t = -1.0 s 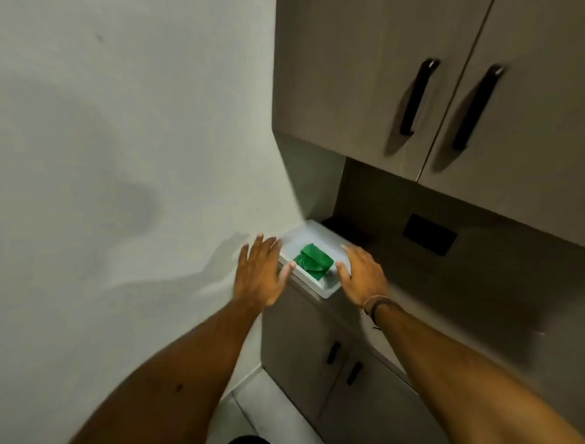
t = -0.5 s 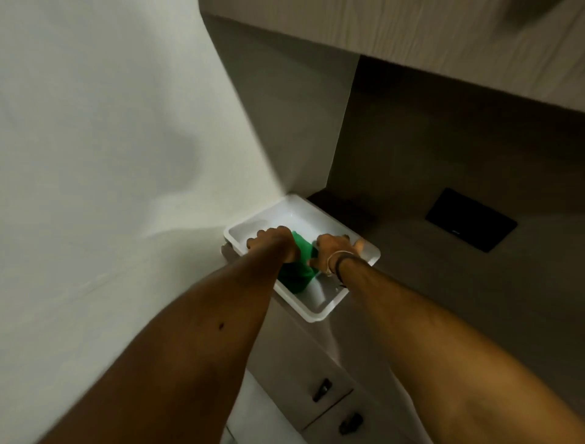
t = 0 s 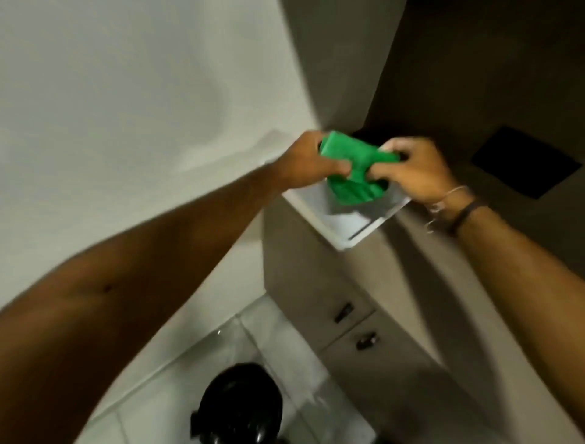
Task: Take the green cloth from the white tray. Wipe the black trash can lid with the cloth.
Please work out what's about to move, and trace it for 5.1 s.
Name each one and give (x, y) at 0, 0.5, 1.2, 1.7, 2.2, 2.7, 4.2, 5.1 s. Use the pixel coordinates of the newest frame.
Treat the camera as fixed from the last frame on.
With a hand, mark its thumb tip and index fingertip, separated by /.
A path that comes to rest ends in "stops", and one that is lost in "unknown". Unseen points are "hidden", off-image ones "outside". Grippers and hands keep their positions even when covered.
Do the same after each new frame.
green cloth: (356, 168) outside (202, 410) (224, 390) (267, 403) (268, 433) outside (254, 421)
left hand: (347, 180)/(346, 162) outside outside/(190, 433) outside/(196, 430) outside/(195, 436) outside/(197, 437) outside/(195, 412) outside/(196, 412)
right hand: (367, 176)/(370, 168) outside (202, 424)/(195, 403) (207, 407)/(211, 389) (251, 408)/(262, 394) outside/(270, 434) outside (241, 436)/(245, 411)

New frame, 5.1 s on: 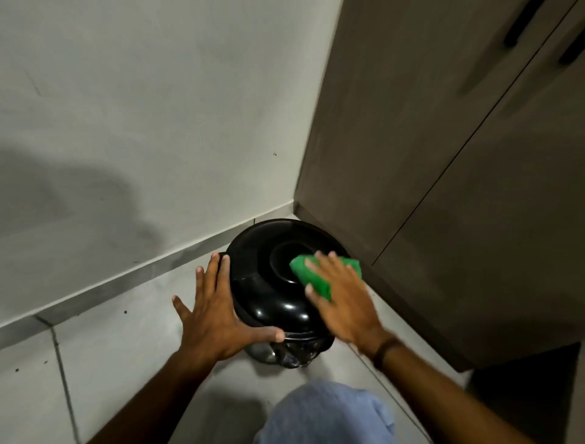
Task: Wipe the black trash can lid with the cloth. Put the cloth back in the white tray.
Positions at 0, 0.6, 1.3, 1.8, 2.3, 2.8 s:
green cloth: (324, 274) (298, 250) (279, 304) (305, 223) (397, 44) outside
left hand: (286, 337)/(224, 254) (287, 332)/(220, 254) (277, 319)/(222, 254) (293, 317)/(225, 250) unknown
right hand: (307, 287)/(308, 258) (266, 256)/(273, 234) (255, 338)/(245, 298) (295, 226)/(293, 212) (247, 252)/(249, 254) outside

